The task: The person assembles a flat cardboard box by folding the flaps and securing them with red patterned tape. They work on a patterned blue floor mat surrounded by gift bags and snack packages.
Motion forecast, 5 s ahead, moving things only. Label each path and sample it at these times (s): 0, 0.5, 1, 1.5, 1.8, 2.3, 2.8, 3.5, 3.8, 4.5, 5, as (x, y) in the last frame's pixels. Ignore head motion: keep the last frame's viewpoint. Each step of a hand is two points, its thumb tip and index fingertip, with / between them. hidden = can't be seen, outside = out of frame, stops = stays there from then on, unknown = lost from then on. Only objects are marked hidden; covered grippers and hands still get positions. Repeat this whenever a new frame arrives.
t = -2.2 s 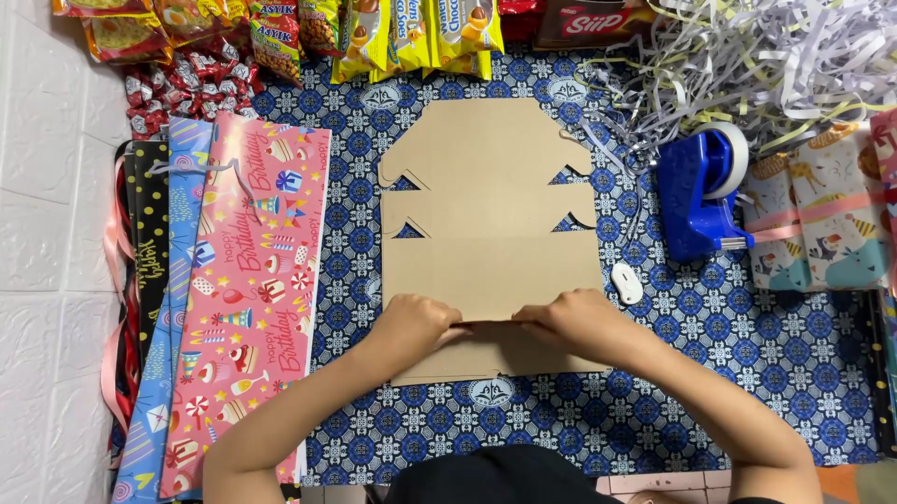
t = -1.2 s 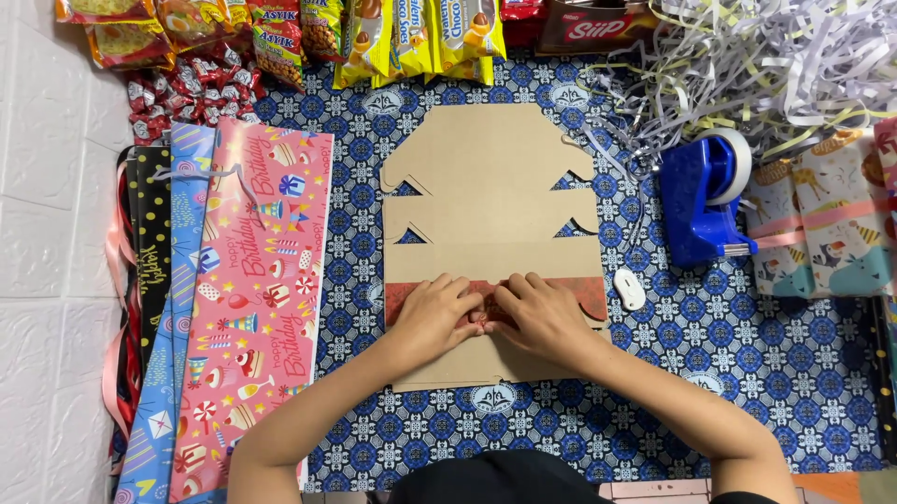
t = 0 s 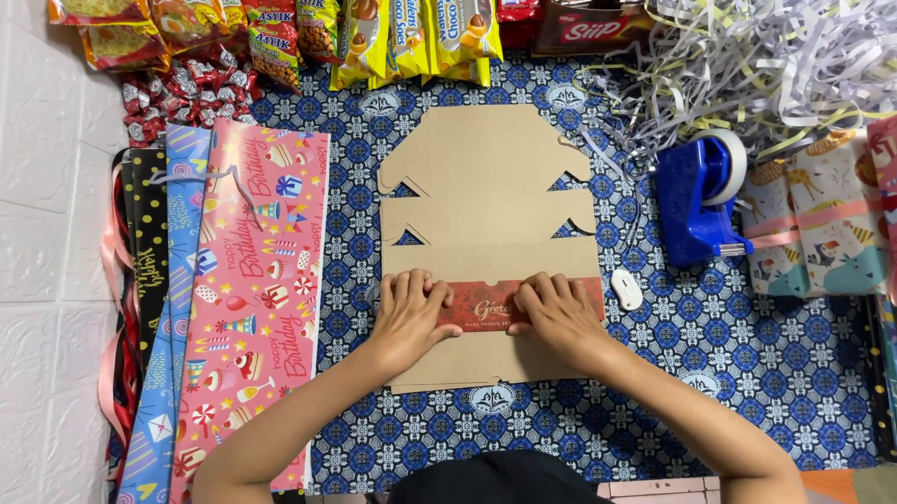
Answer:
kraft cardboard box blank with red print: (488, 237) (489, 237) (488, 236) (487, 236) (489, 236) (492, 236) (490, 234) (487, 260) (486, 266) (484, 242) (482, 230)
left hand: (459, 331)/(442, 307) (442, 329)/(424, 305) (435, 331)/(423, 306) (469, 331)/(452, 308) (472, 332)/(457, 308) (452, 329)/(442, 300) (451, 336)/(458, 290) (443, 370)/(450, 327) (420, 378)/(451, 330) (416, 305)/(448, 299) (417, 233)/(412, 242)
right hand: (512, 330)/(529, 312) (536, 329)/(553, 312) (553, 328)/(568, 314) (495, 336)/(506, 317) (488, 330)/(503, 316) (533, 327)/(550, 305) (535, 328)/(530, 290) (575, 349)/(535, 304) (576, 344)/(533, 311) (569, 306)/(538, 293) (557, 234)/(546, 233)

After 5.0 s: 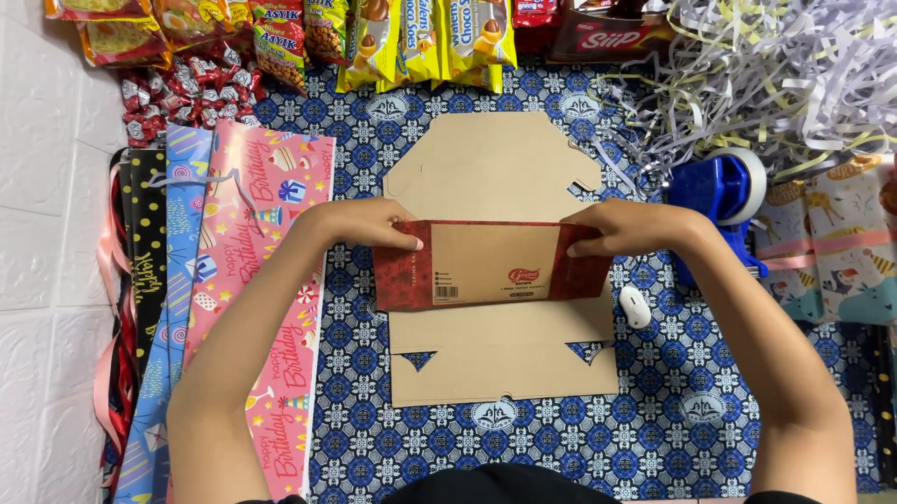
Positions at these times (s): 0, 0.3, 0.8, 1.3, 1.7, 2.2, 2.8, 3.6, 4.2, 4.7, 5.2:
left hand: (423, 245)/(418, 252) (422, 244)/(406, 235) (420, 260)/(441, 224) (490, 281)/(464, 238) (486, 284)/(475, 232) (447, 306)/(449, 255) (467, 302)/(468, 251) (463, 304)/(471, 256) (443, 301)/(438, 245) (433, 302)/(433, 248) (492, 297)/(483, 236)
right hand: (569, 253)/(556, 250) (565, 247)/(561, 222) (568, 244)/(523, 221) (490, 281)/(497, 235) (481, 291)/(475, 245) (505, 294)/(495, 254) (472, 304)/(479, 270) (485, 302)/(490, 266) (526, 302)/(531, 264) (541, 300)/(539, 266) (495, 296)/(489, 253)

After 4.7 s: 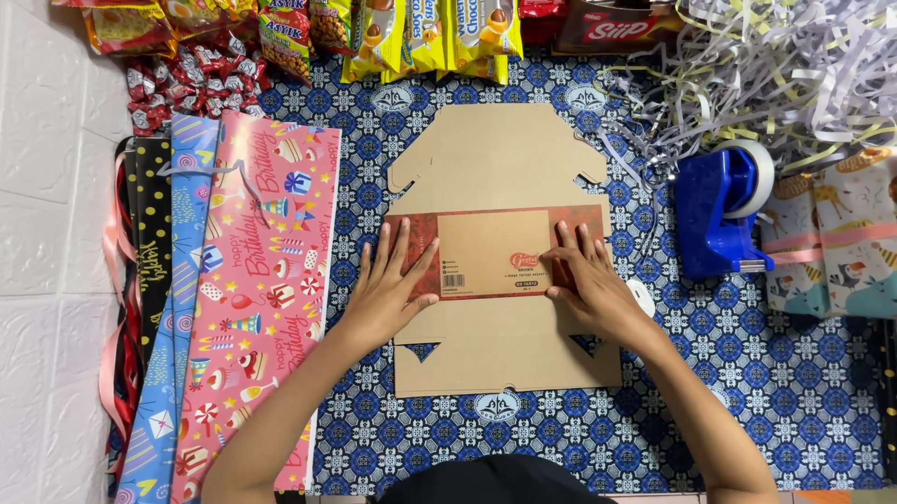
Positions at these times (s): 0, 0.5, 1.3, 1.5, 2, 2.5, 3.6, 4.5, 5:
kraft cardboard box blank with red print: (495, 239) (499, 238) (500, 230) (501, 229) (499, 233) (504, 229) (497, 251) stops
left hand: (437, 293)/(437, 239) (496, 289)/(488, 226) (465, 257)/(450, 205) (466, 257)/(451, 204) (480, 264)/(459, 206) (479, 299)/(508, 288) (503, 300)/(504, 260) (512, 327)/(518, 279) (512, 321)/(519, 271)
right hand: (545, 292)/(544, 258) (499, 287)/(494, 244) (518, 259)/(517, 217) (524, 254)/(518, 216) (510, 259)/(528, 204) (539, 245)/(553, 216) (528, 233)/(521, 209) (490, 155)/(497, 110) (495, 146)/(511, 108)

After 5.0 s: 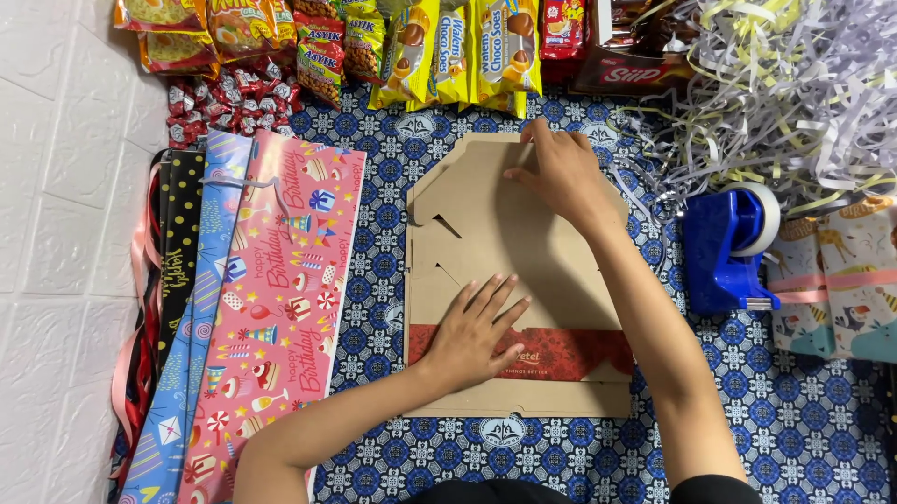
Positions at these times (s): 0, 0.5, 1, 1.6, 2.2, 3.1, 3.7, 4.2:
left hand: (522, 347)/(531, 299) (518, 327)/(523, 283) (518, 328)/(522, 286) (503, 332)/(484, 334) (498, 318)/(502, 315) (504, 338)/(511, 317) (516, 280)/(526, 238) (512, 283)/(524, 242)
right hand: (512, 178)/(529, 144) (530, 202)/(534, 193) (529, 254)/(509, 241) (527, 298)/(501, 269) (521, 321)/(504, 266) (506, 324)/(496, 286) (543, 254)/(541, 227) (525, 266)/(535, 226)

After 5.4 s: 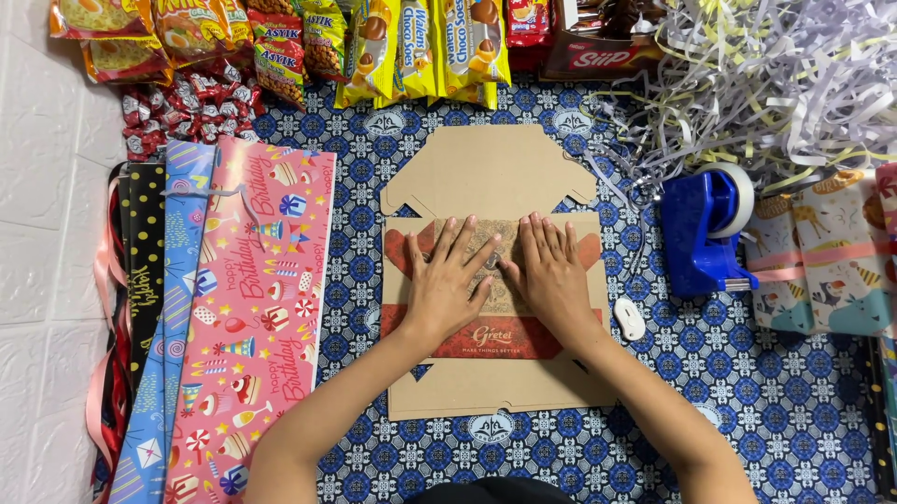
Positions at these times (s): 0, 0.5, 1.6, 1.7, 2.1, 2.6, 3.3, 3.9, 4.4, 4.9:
left hand: (489, 278)/(500, 239) (496, 267)/(485, 223) (478, 263)/(465, 220) (473, 264)/(456, 220) (474, 263)/(452, 221) (474, 264)/(450, 221) (474, 262)/(441, 220) (474, 262)/(444, 218) (476, 262)/(479, 218) (472, 258)/(461, 219)
right hand: (500, 261)/(523, 221) (501, 257)/(498, 220) (519, 249)/(503, 220) (522, 248)/(505, 220) (533, 250)/(514, 222) (551, 249)/(532, 222) (555, 248)/(536, 223) (554, 235)/(547, 208) (487, 261)/(482, 224) (507, 252)/(491, 220)

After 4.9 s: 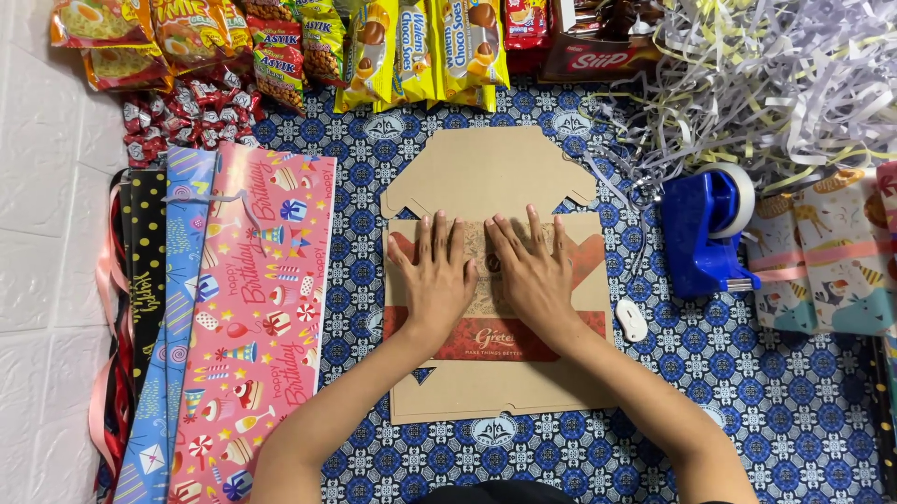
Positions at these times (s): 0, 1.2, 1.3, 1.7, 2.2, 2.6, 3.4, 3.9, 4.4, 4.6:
kraft cardboard box blank with red print: (493, 288) (492, 291) (492, 291) (492, 291) (489, 290) (495, 287) (494, 256) (484, 253) stops
left hand: (472, 262)/(461, 222) (471, 264)/(437, 222) (473, 263)/(438, 222) (472, 263)/(438, 221) (541, 398)/(565, 381) (534, 360)/(537, 352) (530, 337)/(536, 306) (521, 342)/(535, 351) (532, 382)/(544, 340) (505, 369)/(543, 340)
right hand: (507, 255)/(491, 223) (552, 258)/(536, 227) (549, 254)/(539, 226) (505, 339)/(513, 250) (515, 325)/(517, 261) (543, 271)/(531, 260) (566, 192)/(551, 169) (611, 286)/(621, 285) (595, 364)/(616, 332) (593, 366)/(614, 335)

